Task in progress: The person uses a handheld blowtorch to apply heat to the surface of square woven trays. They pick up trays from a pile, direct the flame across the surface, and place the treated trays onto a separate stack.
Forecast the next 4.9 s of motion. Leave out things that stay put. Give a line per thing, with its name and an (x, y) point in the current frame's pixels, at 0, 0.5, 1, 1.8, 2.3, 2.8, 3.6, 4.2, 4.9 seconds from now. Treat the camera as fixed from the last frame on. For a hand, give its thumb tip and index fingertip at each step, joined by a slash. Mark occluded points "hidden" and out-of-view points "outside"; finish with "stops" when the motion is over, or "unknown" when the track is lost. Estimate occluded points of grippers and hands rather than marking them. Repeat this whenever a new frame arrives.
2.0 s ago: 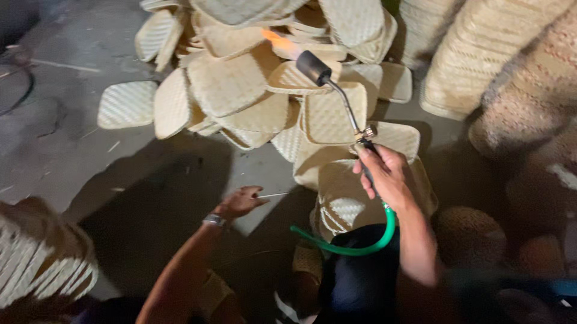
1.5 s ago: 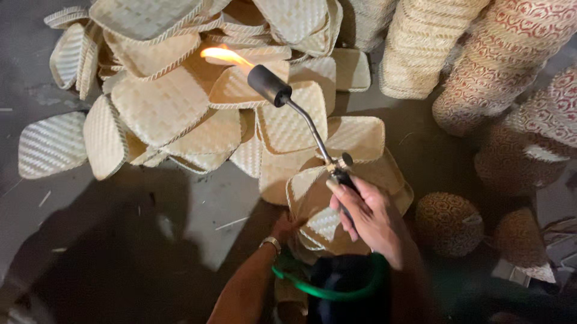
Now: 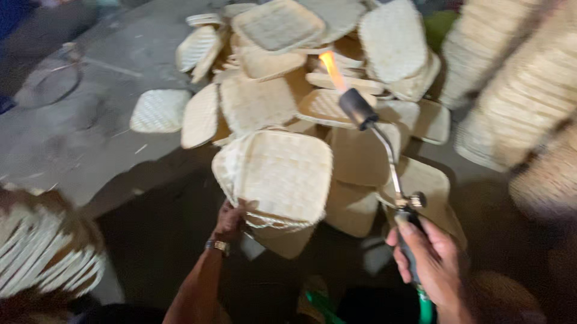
blowtorch with green hose: (399, 198) (364, 195) (351, 190) (351, 193) (349, 195) (345, 192) (346, 204) (348, 208) (359, 187)
bunch of woven trays: (279, 178) (204, 213) (203, 212) (171, 211) stops
square woven tray: (287, 236) (247, 249) (246, 244) (246, 244) (252, 229) (259, 218) (261, 202) (267, 200) (228, 161)
left hand: (244, 207)/(245, 196) (201, 234)/(204, 234) (200, 234)/(198, 234) (199, 250)/(203, 250) (230, 253)/(227, 253) (241, 252)/(239, 248) (252, 238)/(245, 232) (269, 234)/(262, 222) (224, 214)/(224, 195)
right hand: (405, 227)/(393, 222) (371, 222)/(363, 227) (357, 212)/(352, 219) (357, 216)/(353, 227) (354, 218)/(352, 229) (351, 217)/(346, 223) (349, 229)/(347, 235) (351, 232)/(348, 233) (366, 213)/(360, 218)

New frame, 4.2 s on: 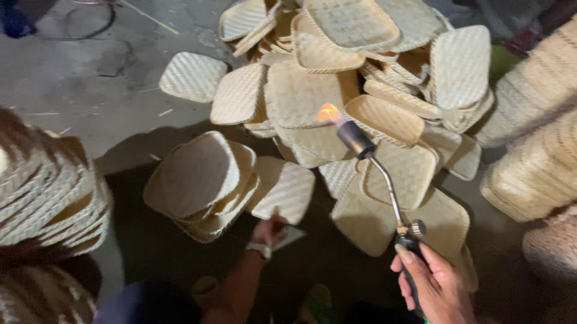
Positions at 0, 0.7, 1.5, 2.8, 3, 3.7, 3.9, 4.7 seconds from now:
blowtorch with green hose: (401, 226) (424, 209) (468, 218) (486, 247) (489, 243) (465, 221) (464, 214) (481, 227)
square woven tray: (281, 190) (255, 142) (195, 174) (195, 174) (195, 174) (195, 174) hidden hidden
pair of woven trays: (398, 174) (398, 174) (398, 174) (401, 177) (395, 180) (272, 194) (228, 179) (213, 179)
left hand: (281, 225)/(275, 212) (250, 198)/(256, 179) (343, 226)/(330, 206) (368, 174)/(363, 163) (360, 173)/(356, 160) (225, 204)/(219, 191) (188, 187)/(168, 182) (377, 124)/(405, 110)
right hand: (402, 252)/(395, 251) (427, 238)/(415, 240) (464, 243)/(449, 248) (486, 271)/(484, 262) (483, 269)/(481, 258) (457, 250)/(444, 256) (455, 244)/(443, 249) (472, 247)/(459, 248)

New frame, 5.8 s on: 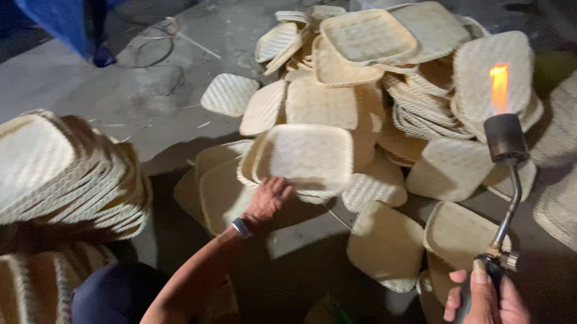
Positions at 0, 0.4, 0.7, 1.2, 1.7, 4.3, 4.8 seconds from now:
blowtorch with green hose: (496, 246) (472, 232) (488, 238) (506, 242) (494, 239) hidden hidden
small stack of woven trays: (300, 160) (245, 188) (245, 184) (245, 184) (245, 184) hidden hidden
square woven tray: (386, 245) (386, 245) (386, 245) (387, 233) (342, 192) (254, 185) (254, 185)
nested bunch of woven trays: (464, 239) (464, 239) (464, 239) (464, 239) (464, 239) (455, 276) (453, 289)
left hand: (278, 200)/(287, 189) (261, 227)/(261, 205) (321, 244)/(328, 229) (360, 243)/(356, 241) (310, 230)/(312, 223) unknown
right hand: (485, 270)/(459, 270) (457, 256)/(450, 253) (467, 257)/(461, 258) (484, 262)/(475, 258) (474, 258)/(467, 257) (453, 304)/(460, 319) outside

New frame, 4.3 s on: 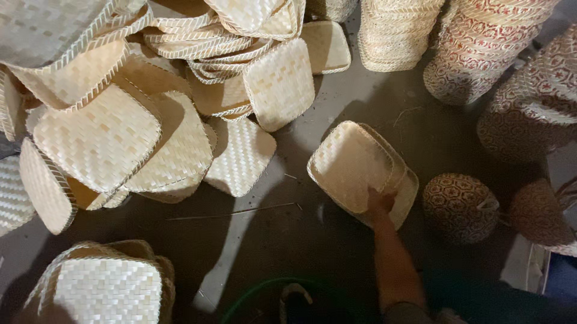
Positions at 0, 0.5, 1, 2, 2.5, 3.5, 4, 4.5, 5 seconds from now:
blowtorch with green hose: hidden hidden outside outside outside (179, 307) (141, 307) outside (114, 317)
nested bunch of woven trays: (358, 169) (364, 180) (377, 194) (300, 176) (121, 282) outside stops
right hand: (371, 192)/(382, 195) (384, 212)/(391, 215) (388, 226)/(388, 228) (331, 199)/(328, 195) (157, 236)/(172, 210) outside/(221, 317) (159, 323)/(183, 306) outside outside/(152, 313)

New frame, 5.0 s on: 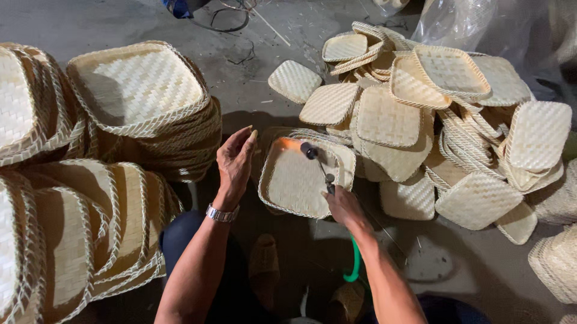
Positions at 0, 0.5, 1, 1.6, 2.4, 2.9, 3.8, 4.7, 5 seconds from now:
blowtorch with green hose: (327, 177) (306, 214) (312, 230) (367, 244) (376, 208) (331, 173) (397, 221) (395, 213) (415, 216)
square woven tray: (298, 179) (298, 179) (298, 179) (298, 179) (298, 179) (298, 179) (297, 183) (313, 159) (312, 153)
left hand: (253, 137)/(252, 130) (240, 135)/(239, 127) (237, 135)/(236, 128) (240, 137)/(239, 129) (254, 146)/(252, 138) (297, 209)/(298, 201) (273, 215)/(278, 209) (267, 162)/(272, 154) (261, 157)/(264, 149)
right hand: (322, 193)/(332, 196) (316, 233)/(320, 225) (324, 249)/(328, 241) (378, 260)/(389, 258) (382, 224)/(396, 230) (336, 189)/(344, 192) (399, 240)/(404, 242) (403, 239)/(398, 239) (418, 238)/(411, 236)

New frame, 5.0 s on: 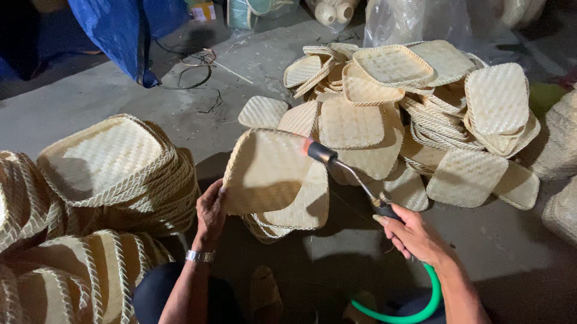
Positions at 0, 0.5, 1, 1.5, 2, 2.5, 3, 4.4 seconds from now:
blowtorch with green hose: (375, 202) (374, 208) (350, 218) (320, 199) (327, 219) (338, 189) (346, 206) (384, 187)
square woven tray: (267, 171) (243, 147) (243, 154) (243, 162) (215, 157) (245, 166) (251, 171) (99, 155)
left hand: (224, 188)/(228, 180) (204, 183)/(210, 176) (213, 184)/(221, 175) (228, 188)/(236, 179) (196, 181)/(201, 168) (215, 184)/(226, 175) (219, 182)/(230, 172) (256, 215)/(255, 214)
right hand: (382, 221)/(378, 222) (384, 228)/(384, 235) (360, 235)/(362, 239) (331, 220)/(333, 223) (342, 236)/(351, 242) (346, 207)/(348, 213) (352, 220)/(360, 225) (387, 207)/(389, 211)

